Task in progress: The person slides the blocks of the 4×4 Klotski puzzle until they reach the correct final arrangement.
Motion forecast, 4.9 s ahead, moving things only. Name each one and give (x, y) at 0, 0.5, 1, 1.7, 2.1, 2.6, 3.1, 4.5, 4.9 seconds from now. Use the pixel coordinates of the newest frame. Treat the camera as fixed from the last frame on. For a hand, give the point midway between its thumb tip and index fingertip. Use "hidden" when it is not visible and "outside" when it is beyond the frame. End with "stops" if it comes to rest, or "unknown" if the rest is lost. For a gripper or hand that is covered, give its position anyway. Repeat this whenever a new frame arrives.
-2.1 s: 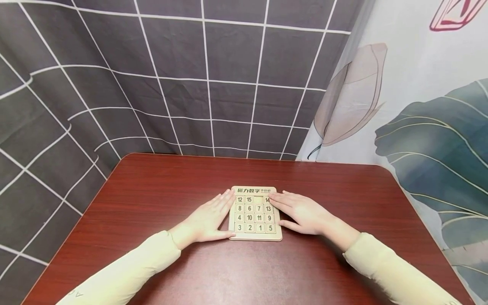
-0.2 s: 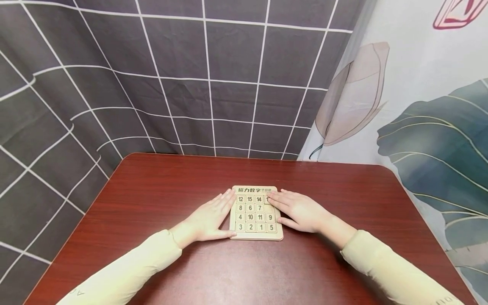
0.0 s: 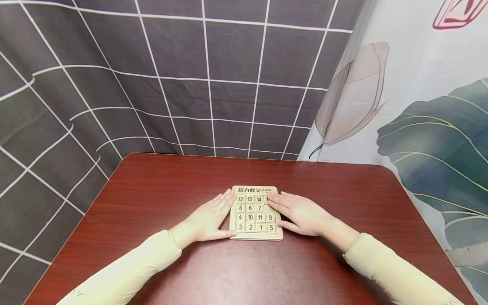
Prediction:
wooden tile number 5: (271, 227) (271, 227) (271, 227) (271, 226) (271, 224) (270, 217) stops
right hand: (276, 214) (278, 230) (277, 221) (281, 240) (280, 238) (278, 231) (270, 241) (262, 244) (269, 244)

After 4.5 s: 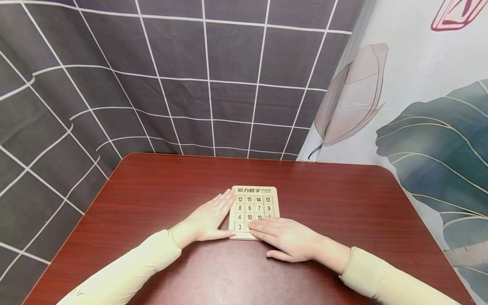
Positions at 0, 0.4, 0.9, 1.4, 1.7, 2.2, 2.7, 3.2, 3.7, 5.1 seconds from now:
wooden tile number 3: (239, 227) (239, 227) (239, 227) (240, 227) (247, 227) stops
right hand: (261, 243) (268, 244) (267, 242) (252, 240) (258, 241) (256, 235) (249, 236) (250, 239) (248, 221) (248, 219)

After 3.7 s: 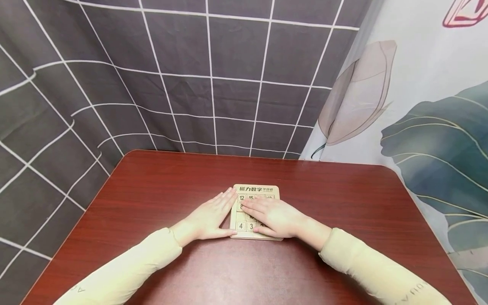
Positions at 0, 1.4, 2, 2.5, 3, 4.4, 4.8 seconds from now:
right hand: (250, 220) (249, 218) (259, 212) (249, 211) (264, 211) (274, 210) (274, 211)

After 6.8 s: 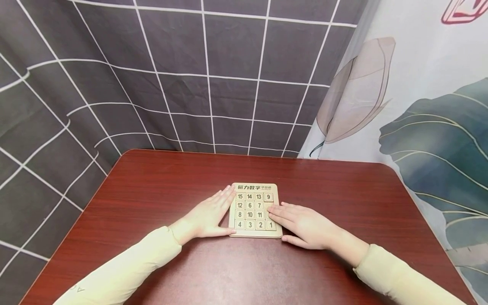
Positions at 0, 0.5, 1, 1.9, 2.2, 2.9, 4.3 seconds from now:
wooden tile number 1: (271, 225) (271, 225) (271, 221) (270, 215) stops
right hand: (277, 227) (277, 220) (278, 232) (276, 228) (271, 236) (280, 239) (271, 240)

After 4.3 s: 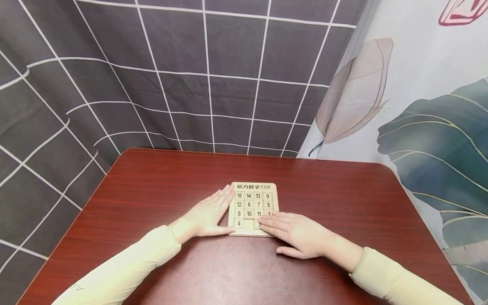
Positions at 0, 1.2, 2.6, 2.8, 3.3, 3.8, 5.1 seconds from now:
wooden tile number 4: (239, 224) (248, 224) hidden (249, 224) stops
wooden tile number 8: (239, 213) (239, 213) (239, 222) stops
right hand: (271, 239) (261, 237) (250, 238) (248, 228) (248, 219) (249, 229) (248, 216)

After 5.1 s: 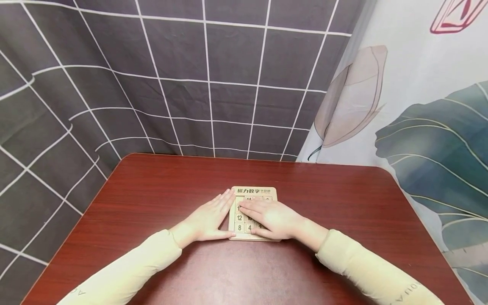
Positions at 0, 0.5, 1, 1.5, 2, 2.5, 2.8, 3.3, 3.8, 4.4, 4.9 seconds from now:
right hand: (248, 219) (256, 211) (247, 212) (262, 211) (259, 212) (257, 211) (271, 211) (276, 212) (267, 212) (276, 221) (274, 212)

